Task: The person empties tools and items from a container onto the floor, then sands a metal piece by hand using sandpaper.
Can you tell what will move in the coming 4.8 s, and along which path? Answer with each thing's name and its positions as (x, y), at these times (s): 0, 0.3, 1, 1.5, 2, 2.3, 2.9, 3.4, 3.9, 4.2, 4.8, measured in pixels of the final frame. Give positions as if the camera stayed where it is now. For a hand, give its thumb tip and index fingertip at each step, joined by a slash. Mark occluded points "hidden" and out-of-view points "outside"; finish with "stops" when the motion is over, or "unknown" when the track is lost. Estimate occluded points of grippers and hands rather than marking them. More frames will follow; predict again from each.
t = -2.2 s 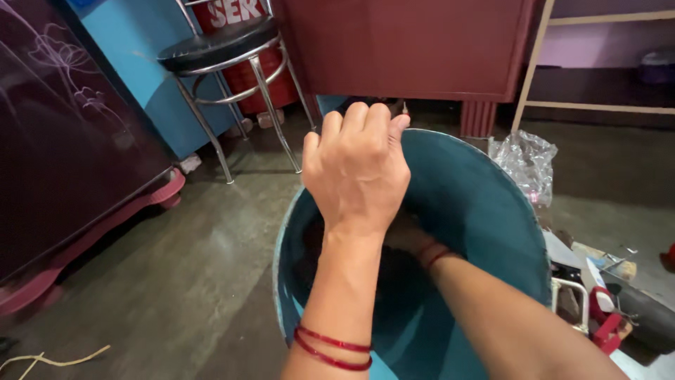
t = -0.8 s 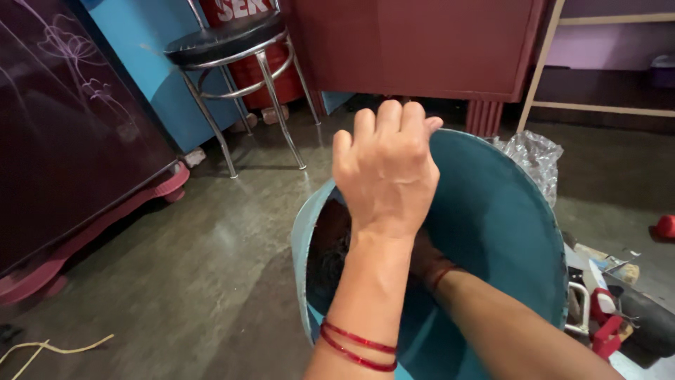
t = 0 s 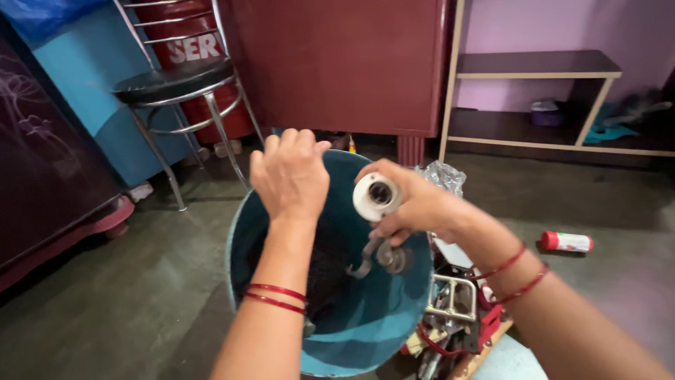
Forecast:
white bulb holder: (377, 196) (463, 185) (472, 233) (454, 230) (481, 215) stops
metal hook bracket: (365, 256) (472, 230) (452, 256) (417, 343) stops
dark round metal knob: (393, 258) (474, 248) hidden hidden hidden hidden hidden (442, 297) stops
dark steel chisel: (307, 327) (307, 327) (307, 327) (307, 327) (307, 327) (316, 312) (333, 282) (348, 256) (480, 237) (503, 266) (532, 372)
left hand: (323, 141)/(310, 148) (322, 142)/(307, 150) (319, 143)/(304, 151) (315, 144)/(300, 152) (314, 144)/(299, 153) (310, 146)/(297, 152) (313, 146)/(299, 157) (316, 142)/(302, 150) (319, 143)/(303, 150) stops
right hand: (380, 233)/(358, 186) (459, 215)/(451, 169) (459, 246)/(455, 240) (446, 239)/(455, 219) (316, 239)/(324, 231) (280, 306)/(286, 300) (290, 303)/(297, 293) (363, 272)/(373, 254) (484, 265)/(480, 259) (493, 284)/(497, 282) outside

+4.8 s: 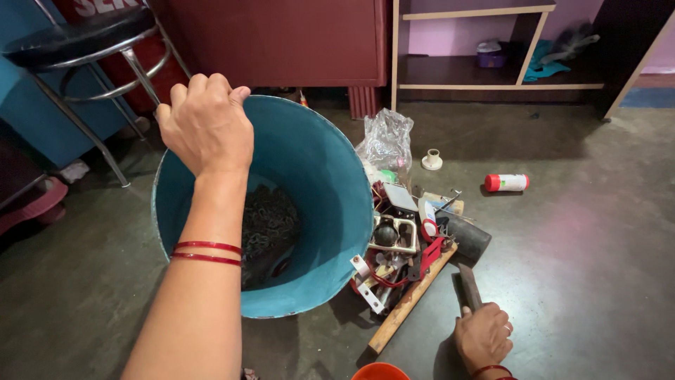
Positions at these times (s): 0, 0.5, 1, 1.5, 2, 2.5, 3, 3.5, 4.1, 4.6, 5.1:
blue cylindrical bin: (264, 207) (262, 209) (266, 212) (264, 211) (267, 210) (262, 213) (259, 210) (254, 206) (259, 212) (263, 207) (274, 217)
metal hook bracket: (363, 282) (363, 282) (363, 282) (358, 279) (426, 224) hidden hidden hidden hidden hidden hidden
left hand: (243, 90)/(226, 100) (242, 90)/(225, 99) (243, 90)/(226, 100) (237, 88)/(223, 99) (241, 91)/(225, 101) (234, 90)/(219, 102) (231, 90)/(219, 105) (224, 86)/(213, 105) (239, 95)/(225, 113) (261, 91)/(248, 101) (302, 95)/(286, 96)
right hand: (464, 311)/(486, 313) (457, 321)/(477, 309) (409, 171)/(407, 181) (362, 281)/(379, 281) (415, 199)/(420, 210) (305, 173)/(294, 166) (251, 268)/(249, 268) (259, 276)/(258, 276) (257, 266)/(259, 266) (262, 261)/(264, 260) (271, 211)/(261, 214)

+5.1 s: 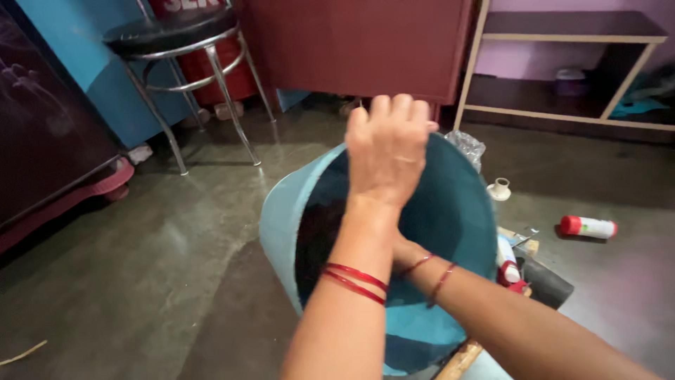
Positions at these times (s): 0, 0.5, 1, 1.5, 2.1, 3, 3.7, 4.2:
blue cylindrical bin: (382, 248) (383, 236) (388, 227) (386, 233) (385, 230) (370, 234) (373, 237) (368, 241)
rusty flat metal bar: hidden (479, 217) (614, 210) (641, 262) (569, 323) (570, 344) (576, 348) (576, 348)
left hand: (434, 121)/(417, 121) (396, 102)/(377, 107) (400, 100)/(381, 107) (406, 105)/(385, 111) (403, 103)/(381, 110) (391, 106)/(370, 116) (394, 106)/(370, 116) (384, 107)/(360, 118)
right hand: (350, 231)/(338, 231) (480, 217)/(491, 180) (663, 210)/outside (636, 256)/(648, 217) (530, 339)/(519, 325) (521, 352)/(517, 334) (518, 279)/(519, 275) (391, 248)/(393, 237)

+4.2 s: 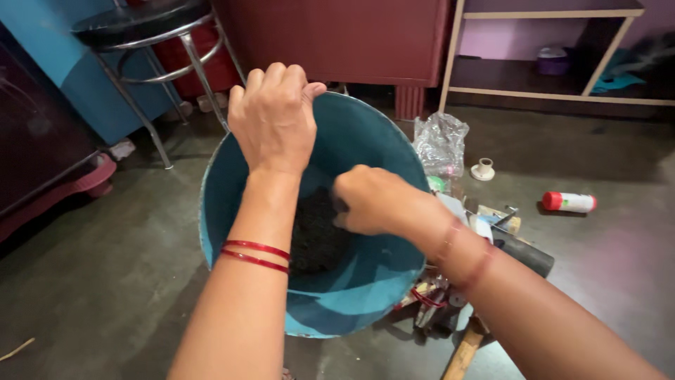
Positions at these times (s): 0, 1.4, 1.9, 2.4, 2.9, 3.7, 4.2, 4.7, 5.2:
blue cylindrical bin: (314, 216) (321, 209) (323, 214) (322, 218) (317, 217) (308, 206) (308, 207) (279, 171) (248, 183)
red-brown sandpaper sheet: hidden (329, 197) (551, 186) (522, 288) stops
left hand: (321, 82)/(297, 93) (314, 78)/(293, 85) (326, 83)/(307, 93) (328, 82)/(307, 91) (317, 85)/(298, 91) (294, 79)/(277, 95) (285, 74)/(273, 84) (245, 110)/(220, 59) (237, 146)/(216, 132)
right hand: (343, 223)/(346, 213) (330, 185)/(336, 165) (528, 177)/(510, 147) (515, 172)/(515, 159) (309, 243)/(311, 240) (314, 253)/(312, 247) (301, 248)/(295, 242) (296, 228)/(320, 223) (257, 179)/(289, 196)

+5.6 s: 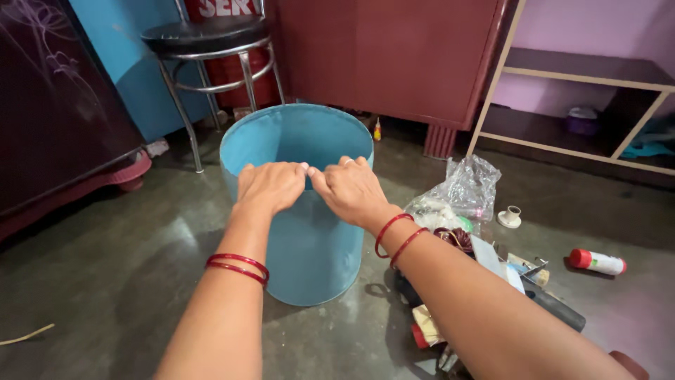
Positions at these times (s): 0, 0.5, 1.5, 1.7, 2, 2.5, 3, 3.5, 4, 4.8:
blue cylindrical bin: (301, 206) (297, 201) (248, 200) stops
rusty flat metal bar: (576, 366) (576, 366) (576, 366) (571, 366) (592, 368) (617, 362) (628, 372) outside outside (609, 361)
red-brown sandpaper sheet: (629, 365) (629, 365) (629, 365) (629, 365) outside (672, 369) (661, 356) outside outside (655, 332)
left hand: (300, 164)/(300, 182) (317, 154)/(314, 169) (528, 327)/(533, 326) (515, 365)/(518, 358) outside/(525, 360) outside/(543, 369) outside outside outside outside/(560, 374)
right hand: (312, 177)/(331, 193) (327, 177)/(324, 158) (629, 301)/(597, 280) (626, 356)/(602, 335) outside/(610, 343) (633, 369)/(638, 344) outside (661, 341)/outside (656, 344)/outside (638, 334)/(638, 302)

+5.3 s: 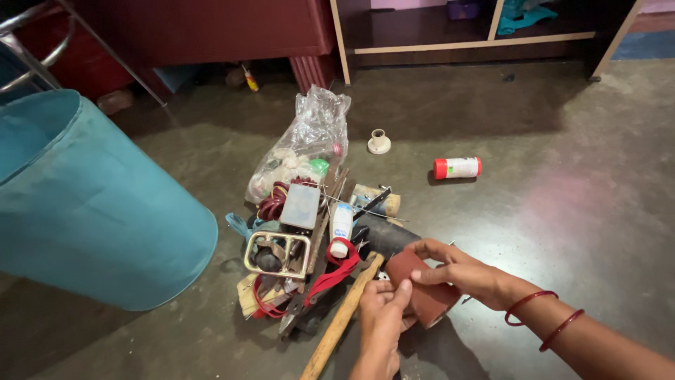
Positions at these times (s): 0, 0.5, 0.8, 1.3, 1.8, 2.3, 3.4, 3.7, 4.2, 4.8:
red-brown sandpaper sheet: (422, 287) (413, 291) (419, 305) (428, 313) (436, 313) (438, 323) (438, 323) (438, 323) (438, 323) (435, 311)
thin metal rod: hidden hidden hidden hidden hidden hidden hidden hidden (501, 203) (522, 244)
left hand: (404, 280)/(400, 281) (425, 312)/(391, 261) (420, 308)/(413, 272) (381, 293)/(373, 275) (378, 286)/(391, 284) (359, 277)/(357, 278) (321, 234)/(319, 223) (356, 200)/(359, 182) (435, 290)/(415, 270) (427, 345)/(436, 283)
right hand: (415, 273)/(405, 256) (408, 269)/(401, 257) (421, 279)/(403, 278) (455, 279)/(426, 281) (467, 293)/(438, 283) (394, 261)/(394, 255) (348, 251)/(337, 210) (363, 218)/(356, 191) (491, 204)/(491, 201) (521, 247)/(521, 239)

